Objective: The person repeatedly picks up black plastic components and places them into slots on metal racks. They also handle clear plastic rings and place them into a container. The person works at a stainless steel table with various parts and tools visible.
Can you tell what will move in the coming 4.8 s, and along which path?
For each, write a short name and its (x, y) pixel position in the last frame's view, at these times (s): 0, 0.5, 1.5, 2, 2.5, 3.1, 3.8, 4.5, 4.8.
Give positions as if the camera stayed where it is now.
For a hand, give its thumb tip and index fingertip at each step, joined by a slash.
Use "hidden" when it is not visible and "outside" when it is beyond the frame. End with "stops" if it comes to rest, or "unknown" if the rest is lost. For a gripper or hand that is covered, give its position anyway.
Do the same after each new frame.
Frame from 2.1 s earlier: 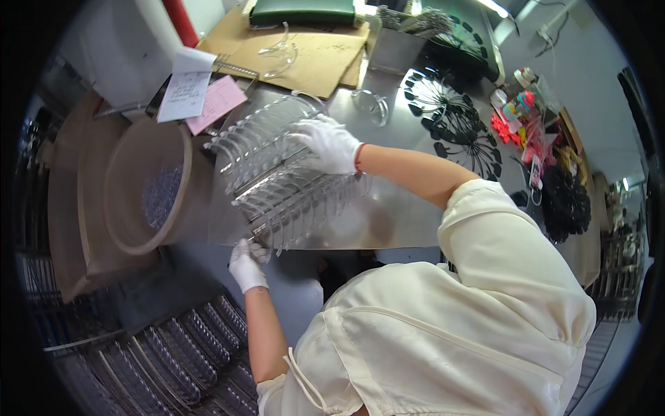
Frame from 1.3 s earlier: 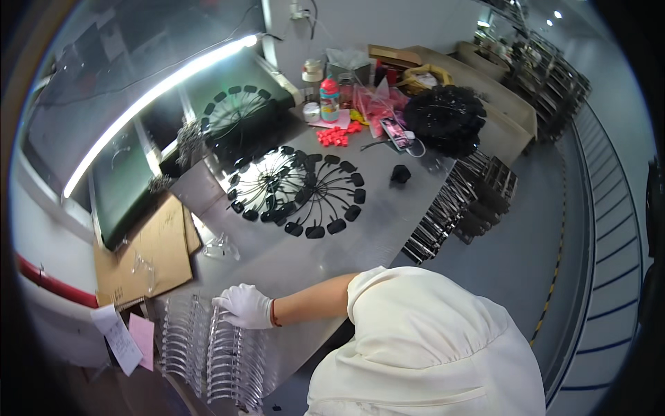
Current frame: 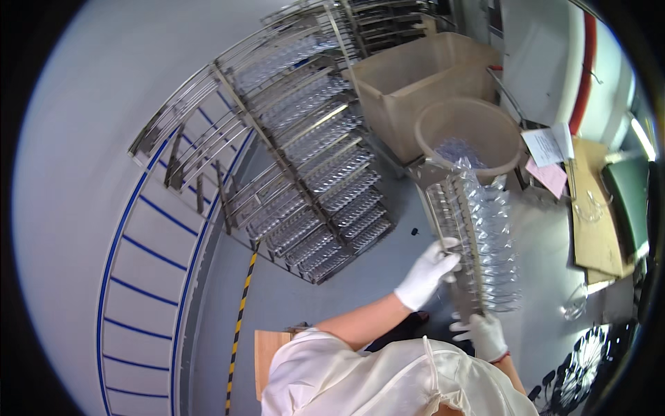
metal rack filled with clear lenses: (470, 241) (271, 210) (252, 191) hidden hidden hidden hidden hidden hidden
empty slotted metal rack: hidden hidden hidden (235, 168) (491, 218) (485, 230) (497, 232) (499, 237) (501, 224)
black spoked lens holder wheel: (584, 366) (584, 366) (584, 366) (584, 366) (584, 366) (582, 344) (601, 350) (611, 344) (615, 336)
left hand: (454, 257)/(456, 243) (273, 222)/(248, 208) (252, 195)/(237, 176) (192, 175)/(200, 165) (464, 244)/(459, 237) (489, 267)/(498, 253) (514, 309)/(519, 299) (518, 314)/(519, 305) (517, 307)/(519, 297)
right hand: (471, 315)/(463, 309) (423, 301)/(417, 299) (405, 288)/(405, 289) (406, 293)/(408, 295) (497, 350)/(498, 349) (585, 354)/(583, 355) (586, 371)/(587, 374) (602, 354)/(602, 354) (606, 347)/(608, 347)

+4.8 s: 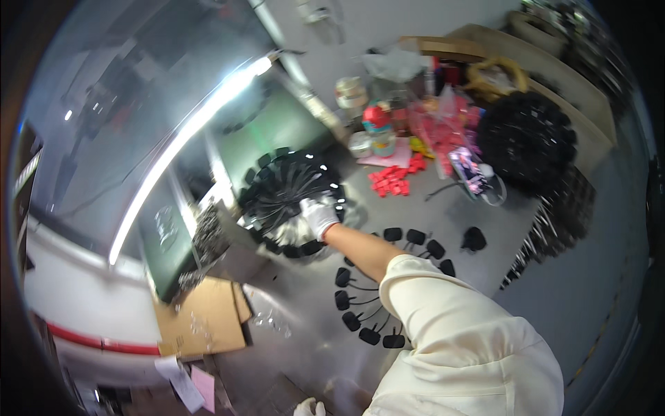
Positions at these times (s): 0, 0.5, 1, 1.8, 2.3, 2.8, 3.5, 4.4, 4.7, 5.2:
black spoked lens holder wheel: (292, 205) (289, 287) (309, 341) (259, 377) (301, 343) (300, 379) (292, 413) (323, 405) (311, 389) (323, 380)
black spoked lens holder wheel: (288, 196) (332, 361) outside (274, 389) (345, 402) outside hidden hidden hidden hidden
black spoked lens holder wheel: (393, 288) (393, 288) (393, 288) (350, 288) (313, 345) (314, 392) outside outside (311, 403) (327, 393)
small stack of black lenses: hidden hidden hidden hidden hidden hidden (419, 332) (437, 355) (443, 362) outside
left hand: (321, 404)/(313, 399) (285, 330)/(273, 309) (320, 361)/(321, 333) (259, 384)/(240, 366) (327, 352)/(291, 323) (327, 406)/(295, 345) outside/(299, 396) outside/(353, 409) (343, 413)/(305, 369) (353, 413)/(338, 366)
right hand: (307, 210)/(306, 205) (319, 316)/(307, 288) (352, 371)/(336, 352) (339, 277)/(339, 276) (323, 329)/(318, 333) (334, 310)/(318, 301) (375, 287)/(355, 282) (340, 335)/(303, 333) (431, 305)/(429, 312) (349, 337)/(321, 327)

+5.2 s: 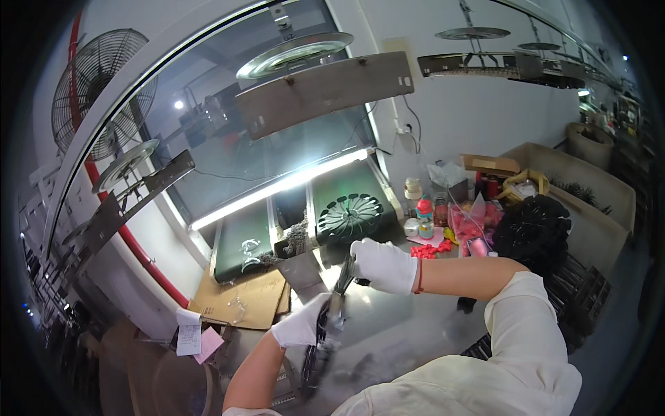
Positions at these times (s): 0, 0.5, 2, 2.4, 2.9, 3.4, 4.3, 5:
black spoked lens holder wheel: (332, 312) (321, 337) (298, 306) (332, 305) (324, 306) (315, 302) (335, 293) (390, 295)
black spoked lens holder wheel: (332, 312) (321, 337) (298, 306) (332, 305) (324, 306) (315, 302) (335, 293) (390, 295)
black spoked lens holder wheel: (332, 312) (321, 337) (298, 306) (332, 305) (324, 306) (315, 302) (335, 293) (390, 295)
small stack of black lenses: (363, 279) (341, 285) hidden (456, 278) stops
bunch of black lenses: hidden hidden hidden hidden (358, 312) (364, 320) (373, 334) (387, 343)
left hand: (339, 337)/(345, 307) (333, 315)/(348, 316) (300, 321)/(294, 294) (333, 316)/(325, 278) (323, 303)/(327, 286) (324, 299)/(321, 283) (359, 304)/(342, 279) (394, 306)/(390, 261)
right hand: (360, 281)/(350, 268) (351, 283)/(336, 278) (438, 286)/(443, 271) (351, 307)/(347, 287) (351, 320)/(346, 311) (354, 331)/(350, 322) (364, 338)/(361, 330) (373, 343)/(369, 344)

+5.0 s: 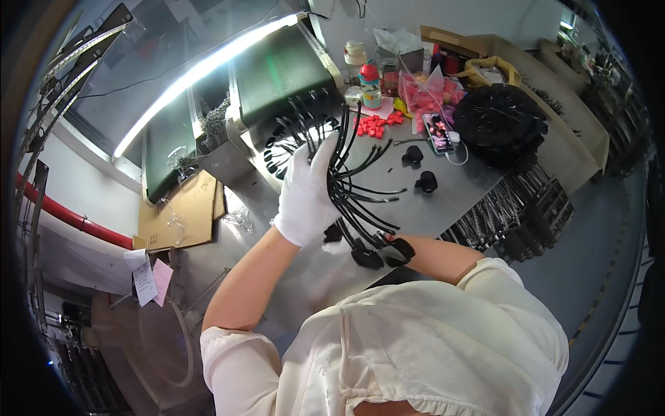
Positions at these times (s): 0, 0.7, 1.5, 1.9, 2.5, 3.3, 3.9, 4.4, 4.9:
black spoked lens holder wheel: (332, 182) (309, 185) (483, 7) hidden hidden hidden hidden hidden hidden
black spoked lens holder wheel: (332, 182) (309, 185) (483, 7) hidden hidden hidden hidden hidden hidden
black spoked lens holder wheel: (332, 182) (309, 185) (483, 7) hidden hidden hidden hidden hidden hidden
bunch of black lenses: (337, 240) (356, 250) (395, 252) (412, 258) (420, 235) (386, 233) (239, 237) (304, 271) (305, 252)
slotted metal rack with four rails: hidden hidden hidden hidden hidden (514, 233) (378, 239) (322, 249) (322, 249)
left hand: (339, 195)/(327, 135) (315, 196)/(325, 154) (418, 58)/(415, 62) (419, 255)/(424, 255) (426, 253)/(432, 254) (395, 251)/(403, 244) (256, 231)/(267, 230) (313, 281)/(321, 273) (314, 266)/(322, 260)
right hand: (322, 242)/(317, 242) (344, 257)/(333, 251) (386, 244)/(379, 241) (421, 253)/(417, 229) (430, 232)/(423, 212) (510, 237)/(511, 244) (402, 260)/(406, 254) (319, 274)/(301, 244) (311, 250)/(294, 231)

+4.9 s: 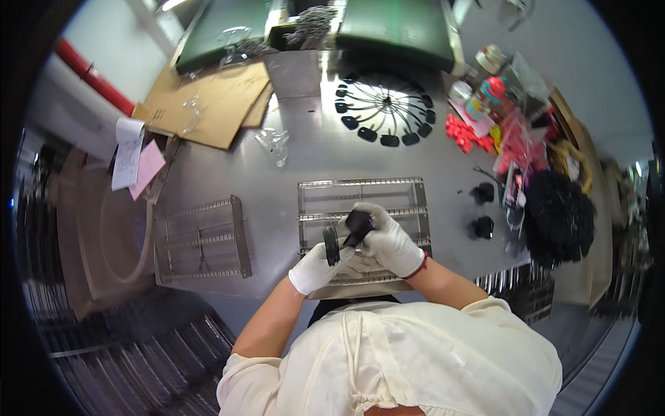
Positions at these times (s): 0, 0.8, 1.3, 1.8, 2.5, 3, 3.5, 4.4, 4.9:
bunch of black lenses: (348, 233) (315, 186) (299, 189) (330, 181) (310, 188) (329, 186) (336, 188) (349, 183) (362, 180)
slotted metal rack with four rails: (364, 231) (366, 234) (373, 242) (362, 237) stops
left hand: (346, 250)/(356, 247) (315, 234)/(317, 222) (302, 235)/(306, 224) (306, 235)/(308, 223) (296, 233)/(301, 223) (296, 232)/(301, 222) (307, 212)/(311, 202) (353, 229)/(359, 221) (342, 226)/(348, 221)
right hand: (364, 242)/(354, 207) (316, 200)/(307, 185) (302, 204)/(294, 195) (321, 197)/(317, 183) (312, 206)/(304, 195) (345, 208)/(336, 189) (366, 205)/(361, 167) (378, 193)/(374, 173) (388, 199)/(379, 189)

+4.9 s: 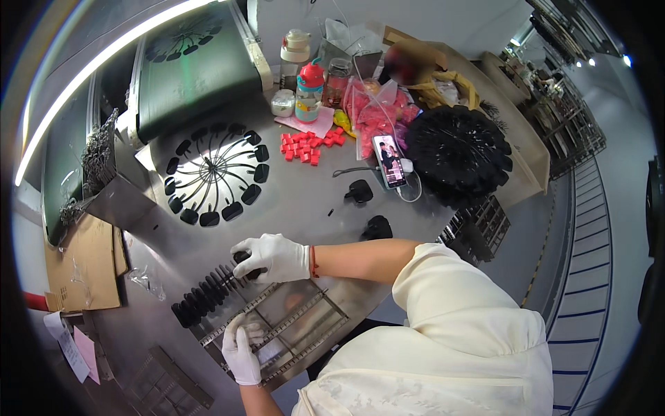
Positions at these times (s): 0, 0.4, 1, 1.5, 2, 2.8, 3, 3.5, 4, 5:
bunch of black lenses: (216, 287) (218, 288) (218, 288) (227, 282) (219, 283) (185, 305) stops
slotted metal rack with four rails: (268, 317) (268, 317) (268, 317) (268, 317) (265, 315) (249, 316) (265, 309) (266, 314) (276, 324) (299, 333)
clear curved lens: hidden hidden hidden hidden hidden (64, 224) (68, 209) (36, 246) (115, 346) (170, 318)
left hand: (238, 327)/(242, 316) (245, 325)/(248, 314) (236, 329)/(241, 318) (235, 330)/(240, 320) (270, 346)/(255, 343) (120, 279)/(118, 279) (90, 206)/(80, 200) (34, 243)/(36, 240) (105, 339)/(108, 337) (168, 308)/(177, 307)
right hand: (259, 277)/(242, 277) (267, 268)/(253, 255) (262, 275)/(247, 274) (279, 261)/(257, 248) (281, 252)/(261, 215) (273, 308)/(254, 275) (308, 353)/(313, 339) (296, 363)/(314, 345) (301, 372)/(324, 359) (337, 380)/(362, 363)

